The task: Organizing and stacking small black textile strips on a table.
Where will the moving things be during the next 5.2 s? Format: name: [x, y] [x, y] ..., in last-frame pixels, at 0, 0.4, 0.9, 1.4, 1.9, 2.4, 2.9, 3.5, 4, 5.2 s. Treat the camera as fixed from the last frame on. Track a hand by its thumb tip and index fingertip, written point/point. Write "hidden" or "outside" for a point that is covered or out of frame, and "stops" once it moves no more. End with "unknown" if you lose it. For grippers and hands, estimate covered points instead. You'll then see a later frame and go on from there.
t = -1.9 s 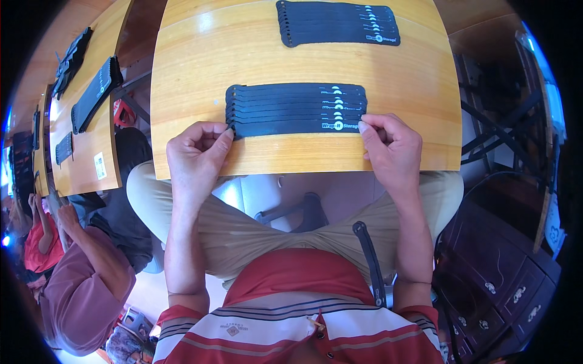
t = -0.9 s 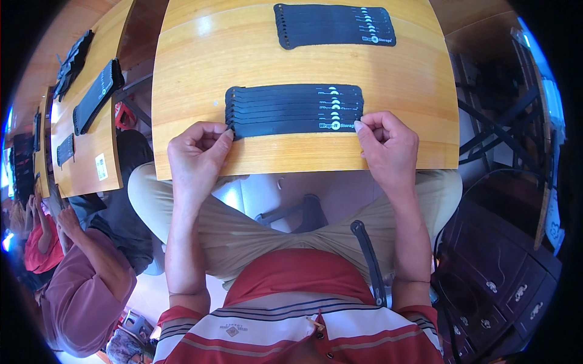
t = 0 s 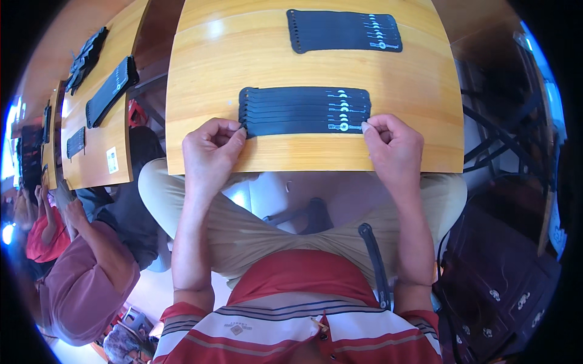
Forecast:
black strap with white logo: [378, 264] [378, 264] [378, 264] [378, 264] [378, 264] [379, 286] [370, 197] [338, 166] [325, 149] [307, 218]
black strap with white logo: [380, 264] [380, 264] [380, 264] [380, 264] [380, 264] [379, 286] [371, 193] [339, 162] [326, 145] [311, 218]
left hand: [241, 131]/[239, 132] [244, 132]/[240, 130] [243, 133]/[245, 125] [272, 148]/[272, 116] [283, 184]/[271, 141] [359, 281]/[368, 276] [347, 232]/[343, 226] [294, 197]/[289, 189] [264, 171]/[263, 160] [296, 209]/[285, 203]
right hand: [366, 125]/[369, 128] [368, 126]/[372, 127] [367, 125]/[371, 127] [352, 135]/[357, 122] [355, 160]/[368, 126] [377, 169]/[379, 155] [388, 227]/[374, 220] [412, 178]/[394, 173] [404, 159]/[386, 151] [313, 212]/[310, 202]

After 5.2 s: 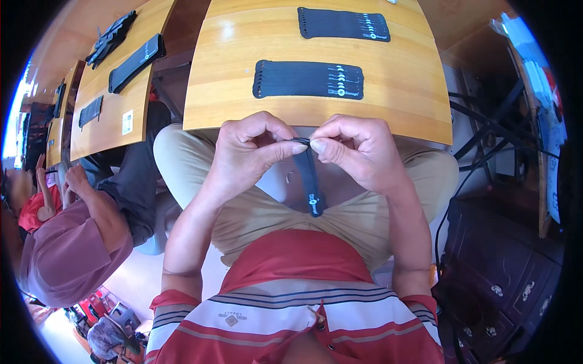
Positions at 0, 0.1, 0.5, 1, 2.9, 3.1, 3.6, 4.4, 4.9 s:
black strap with white logo: [308, 177] [307, 182] [308, 189] [317, 191] [341, 180] [337, 187] [370, 179] [465, 143] [500, 185]
black strap with white logo: [312, 177] [312, 182] [311, 189] [319, 191] [343, 180] [340, 187] [363, 192] [437, 149] [480, 168]
left hand: [299, 148]/[290, 143] [299, 150]/[291, 144] [307, 163]/[304, 152] [305, 170]/[317, 160] [322, 169]/[327, 162] [321, 172]/[327, 164] [336, 226]/[342, 219] [397, 126]/[386, 121] [403, 77]/[400, 70]
right hand: [315, 147]/[312, 142] [316, 149]/[312, 143] [319, 153]/[312, 156] [332, 156]/[325, 162] [343, 157]/[336, 162] [345, 152]/[339, 162] [389, 130]/[389, 132] [499, 125]/[493, 119] [529, 183]/[527, 176]

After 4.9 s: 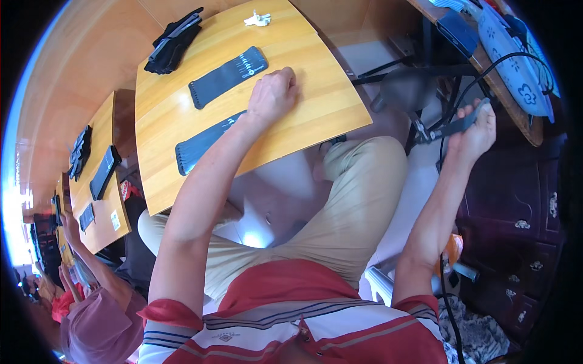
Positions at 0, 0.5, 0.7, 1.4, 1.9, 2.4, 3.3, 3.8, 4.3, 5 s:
black strap with white logo: [451, 128] [417, 129] [408, 133] [344, 147] [313, 128] [312, 171] [316, 134] [315, 135] [370, 162] [355, 147]
black strap with white logo: [419, 126] [419, 135] [413, 139] [350, 137] [305, 150] [300, 179] [299, 190] [286, 209] [299, 113] [297, 78]
left hand: [297, 90]/[291, 85] [386, 180]/[383, 168] [361, 180]/[354, 175] [317, 187]/[309, 190] [295, 182]/[299, 168] [295, 193]/[297, 189] [293, 189]/[295, 185] [286, 182]/[287, 188] [266, 73]/[278, 78] [323, 115]/[324, 108]
right hand: [484, 102]/[478, 97] [462, 82]/[448, 74] [447, 85]/[437, 81] [383, 85]/[373, 86] [371, 90]/[369, 81] [316, 171]/[313, 165] [307, 187]/[307, 184] [309, 198]/[303, 194] [344, 187]/[350, 184] [343, 176]/[345, 169]

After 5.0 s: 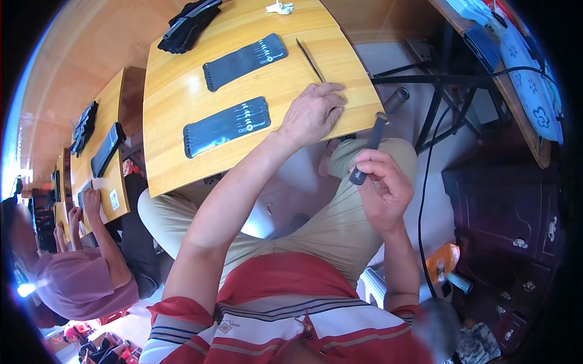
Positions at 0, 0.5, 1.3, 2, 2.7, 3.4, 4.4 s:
black strap with white logo: [372, 146] [355, 163] [271, 154] [234, 157] [232, 144] stops
left hand: [339, 110]/[341, 103] [330, 110]/[334, 99] [227, 179]/[231, 169] [198, 173]/[194, 165] [194, 162]/[192, 158] stops
right hand: [356, 174]/[359, 167] [352, 177]/[357, 167] [323, 137]/[315, 131] [283, 138]/[282, 134] [279, 128]/[282, 125] stops

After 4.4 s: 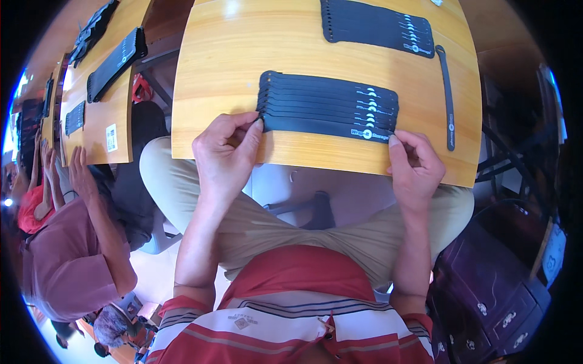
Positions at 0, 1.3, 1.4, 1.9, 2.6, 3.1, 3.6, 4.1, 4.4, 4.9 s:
black strap with white logo: [326, 128] [323, 128] [323, 128] [322, 127] [323, 125] [324, 123] [311, 122] [326, 119] stops
left hand: [257, 124]/[253, 118] [253, 125]/[249, 119] [253, 125]/[249, 119] [253, 124]/[249, 119] [255, 124]/[251, 120] [255, 122]/[251, 118] [253, 121]/[250, 116] [256, 121]/[263, 111] [257, 123]/[265, 112] [307, 121]/[305, 78]
right hand: [393, 140]/[394, 135] [391, 139]/[392, 133] [391, 139]/[392, 133] [389, 139]/[390, 133] [393, 144]/[392, 142] [384, 150]/[388, 145] [297, 168]/[315, 125] [319, 168]/[344, 126] [333, 167]/[364, 129] [326, 170]/[359, 122]

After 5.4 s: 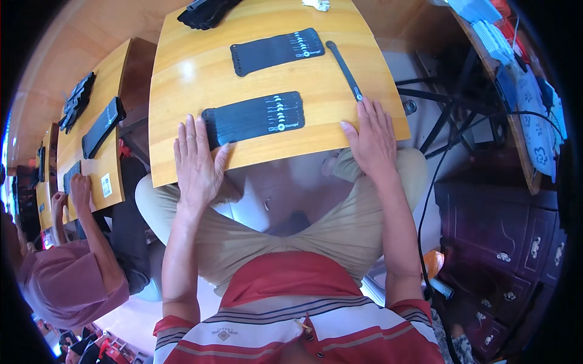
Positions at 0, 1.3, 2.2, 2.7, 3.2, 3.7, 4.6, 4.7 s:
black strap with white logo: [346, 73] [383, 108] [286, 168] [263, 156] [255, 146] [256, 147] [255, 140] [255, 140]
stack of overlapping black straps: [277, 51] [288, 44] [295, 48] stops
left hand: [226, 145]/[198, 118] [325, 76]/[315, 47] [239, 183]/[238, 168] [221, 172]/[224, 172] [211, 156]/[208, 152] [213, 169]/[213, 166] [209, 153]/[208, 151] [209, 153]/[208, 151]
right hand: [344, 127]/[362, 104] [417, 149]/[421, 147] [333, 157]/[334, 144] [322, 140]/[318, 132] [313, 132]/[311, 126] stops

